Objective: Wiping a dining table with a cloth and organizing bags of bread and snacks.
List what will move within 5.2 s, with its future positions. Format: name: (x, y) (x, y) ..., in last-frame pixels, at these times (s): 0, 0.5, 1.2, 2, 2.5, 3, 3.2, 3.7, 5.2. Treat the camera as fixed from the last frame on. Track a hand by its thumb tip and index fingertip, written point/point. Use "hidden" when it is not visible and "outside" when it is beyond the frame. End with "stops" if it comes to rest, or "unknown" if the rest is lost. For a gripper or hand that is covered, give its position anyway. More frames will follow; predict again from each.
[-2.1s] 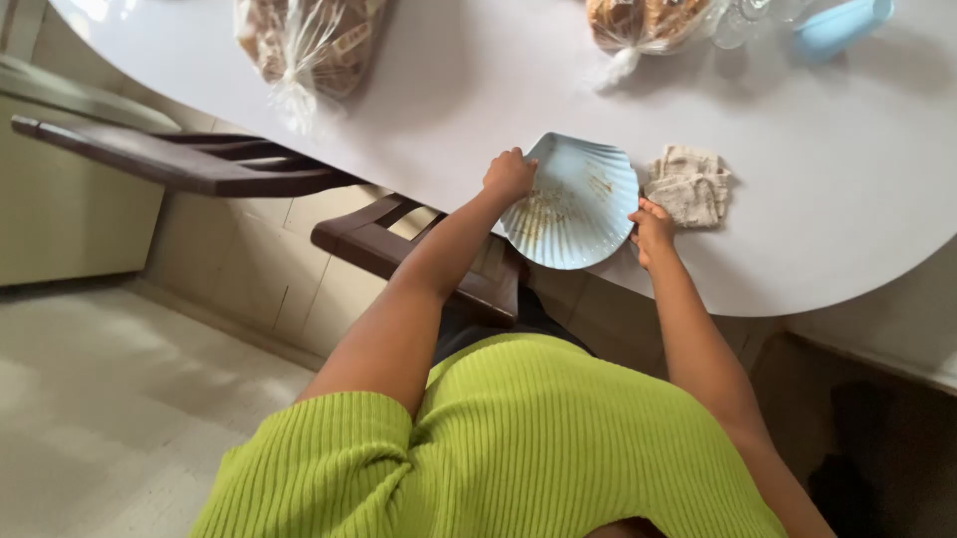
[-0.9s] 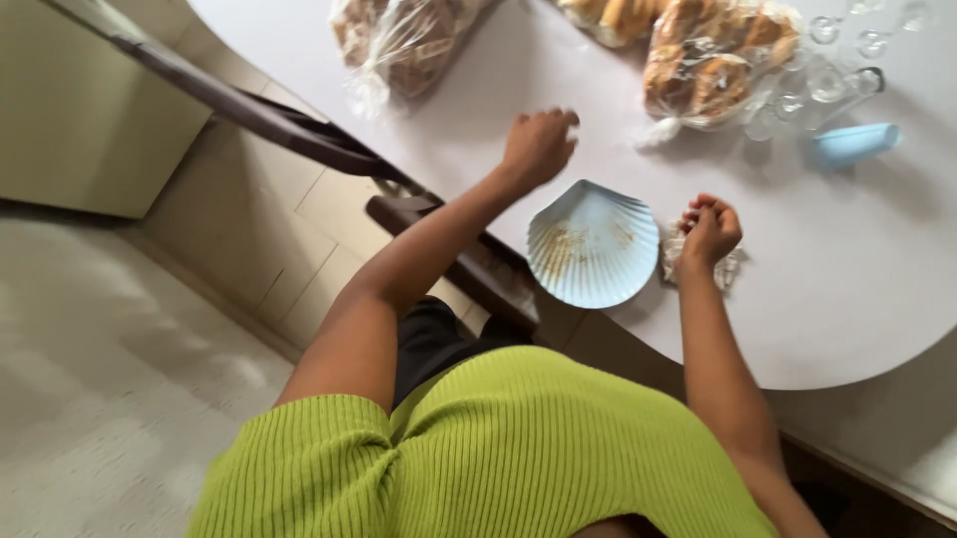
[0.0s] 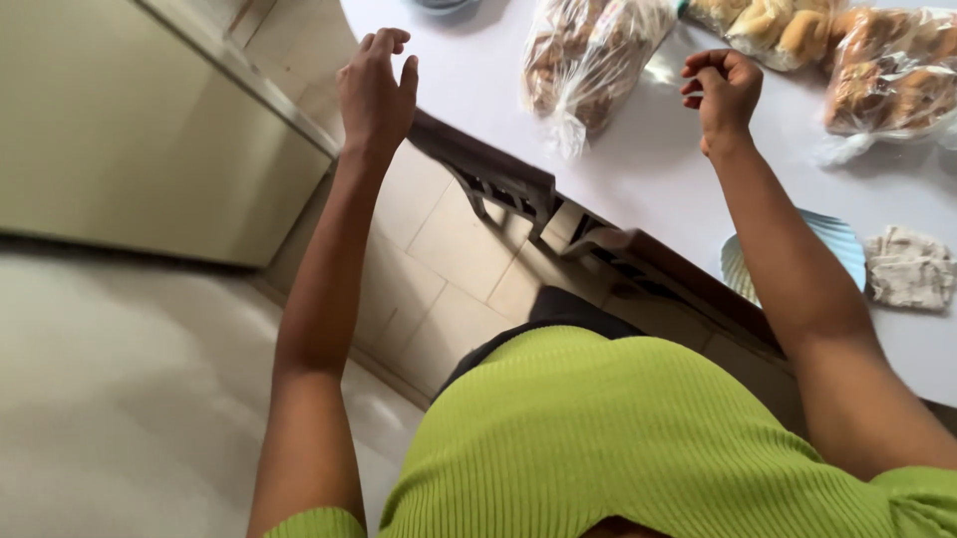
knotted clear bag of brown snacks: (588, 57) (588, 57) (584, 13) (591, 6) (588, 44) (605, 13) outside outside outside
small green-capped tube: (680, 7) outside outside (721, 82) (725, 89) stops
left hand: (411, 60)/(402, 38) outside (605, 33)/outside (606, 20)/outside outside outside outside outside outside
right hand: (701, 66)/(692, 64) outside outside (724, 75)/(728, 61) (663, 40)/(651, 67) (659, 5)/(659, 28) outside outside outside

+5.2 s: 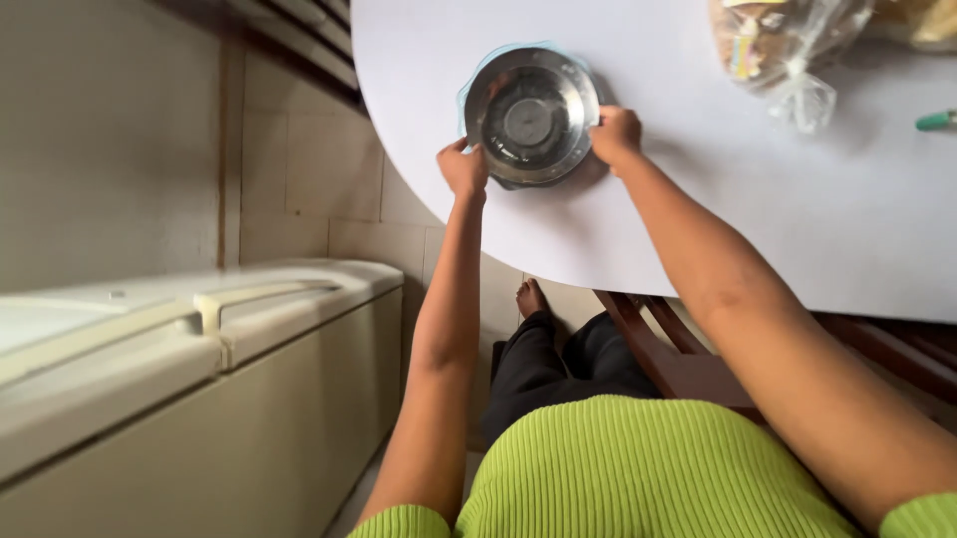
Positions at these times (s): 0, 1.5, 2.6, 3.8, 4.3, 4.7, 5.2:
stainless steel bowl: (529, 117) (688, 188) (460, 90) outside (431, 6) stops
light blue scalloped bowl: (516, 102) (516, 102) (516, 102) (516, 102) (540, 145) (586, 162) (708, 264)
left hand: (479, 141)/(467, 136) (635, 226)/(621, 225) (385, 124)/(381, 126) outside (497, 109)/(491, 72) (538, 143)/(530, 109) (651, 251)/(645, 219)
right hand: (592, 130)/(590, 110) (774, 203)/(772, 175) (529, 100)/(530, 73) (507, 22)/(518, 2) (624, 165)/(635, 158) (644, 176)/(646, 179) (774, 265)/(780, 261)

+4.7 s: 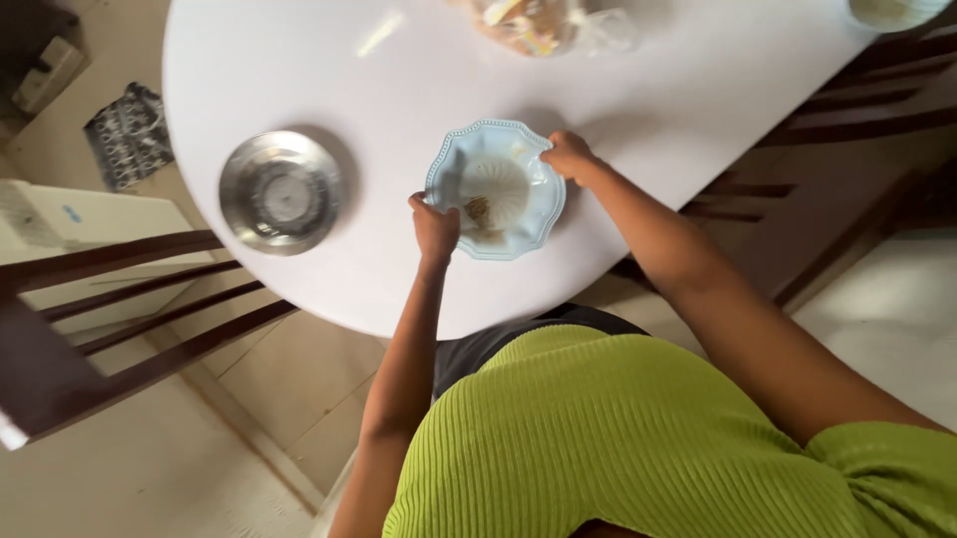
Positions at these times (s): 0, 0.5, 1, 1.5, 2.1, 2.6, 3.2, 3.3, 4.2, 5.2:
light blue scalloped bowl: (495, 188) (647, 168) (632, 189) (618, 184) stops
left hand: (451, 211)/(421, 193) (601, 200)/(573, 182) (590, 218)/(566, 203) (559, 269)/(543, 251) (563, 355)/(555, 338) (810, 209)/(816, 185) outside outside outside outside/(938, 70)
right hand: (542, 156)/(545, 156) (689, 124)/(690, 117) (670, 145)/(668, 144) (632, 175)/(618, 163) (628, 291)/(609, 283) (868, 209)/(851, 200) outside outside outside outside

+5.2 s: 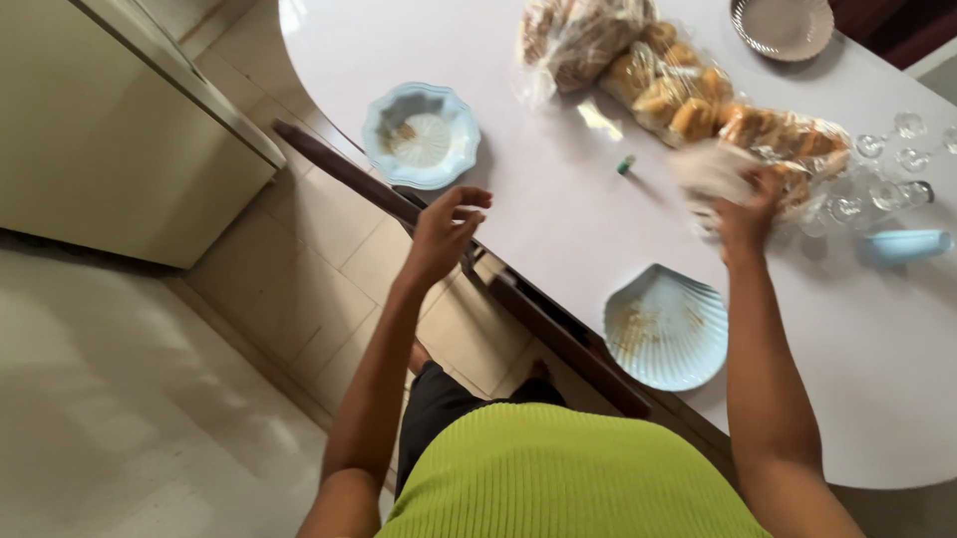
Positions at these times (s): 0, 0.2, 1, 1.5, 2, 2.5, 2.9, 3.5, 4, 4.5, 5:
beige wiping cloth: (715, 179) (532, 158) (319, 25) (303, 33) (378, 77) (482, 34) outside (453, 25) outside (442, 32) (445, 4)
left hand: (480, 216)/(486, 200) (424, 202)/(425, 174) (87, 139)/(92, 123) (83, 2)/outside outside outside outside outside outside outside outside
right hand: (697, 213)/(712, 176) (560, 172)/(559, 107) (322, 5)/outside outside (355, 51)/(380, 45) (459, 0)/outside outside (425, 2)/outside outside (413, 8)/outside outside

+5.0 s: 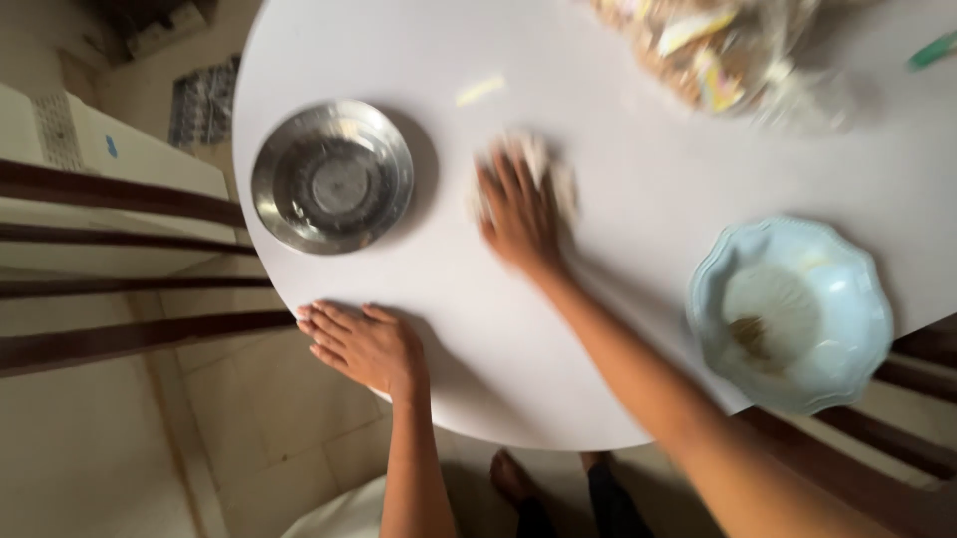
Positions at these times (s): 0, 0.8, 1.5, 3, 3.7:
beige wiping cloth: (523, 184) (524, 79) (568, 171) (480, 153) (507, 152)
left hand: (362, 305)/(307, 304) (355, 313)/(300, 314) (345, 313)/(291, 312) (343, 316)/(289, 315) (355, 310)/(302, 307)
right hand: (485, 214)/(486, 159) (475, 105)/(491, 58) (517, 199)/(521, 146) (445, 198)/(423, 153) (462, 183)/(461, 135)

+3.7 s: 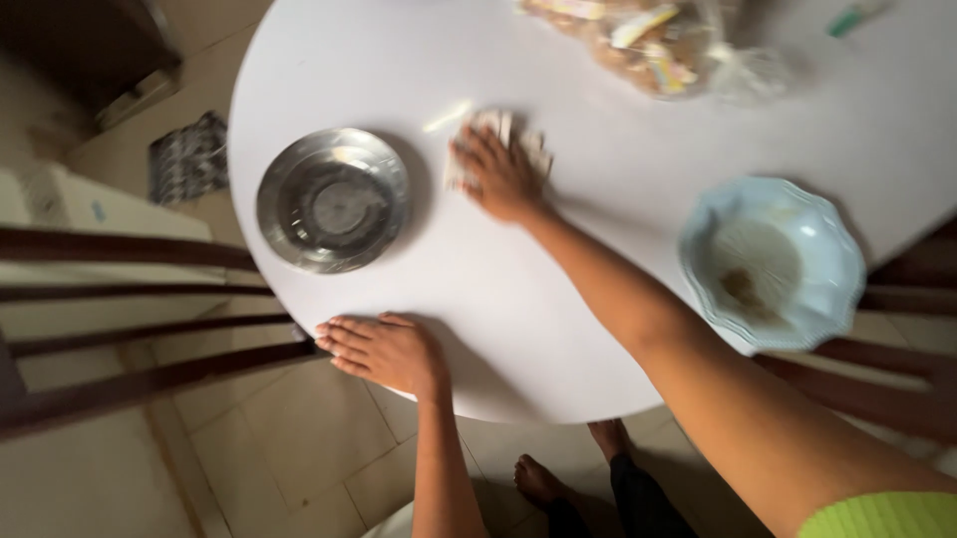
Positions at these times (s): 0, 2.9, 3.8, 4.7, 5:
stainless steel bowl: (333, 200) (255, 279) (253, 291) (289, 199) (322, 204)
beige wiping cloth: (499, 154) (341, 156) hidden (556, 213) (494, 320)
left hand: (382, 312)/(332, 317) (287, 349)/(275, 346) (283, 363)/(272, 363) (287, 250)/(275, 238) (306, 245)/(299, 234)
right hand: (462, 187)/(455, 143) (312, 199)/(295, 171) unknown

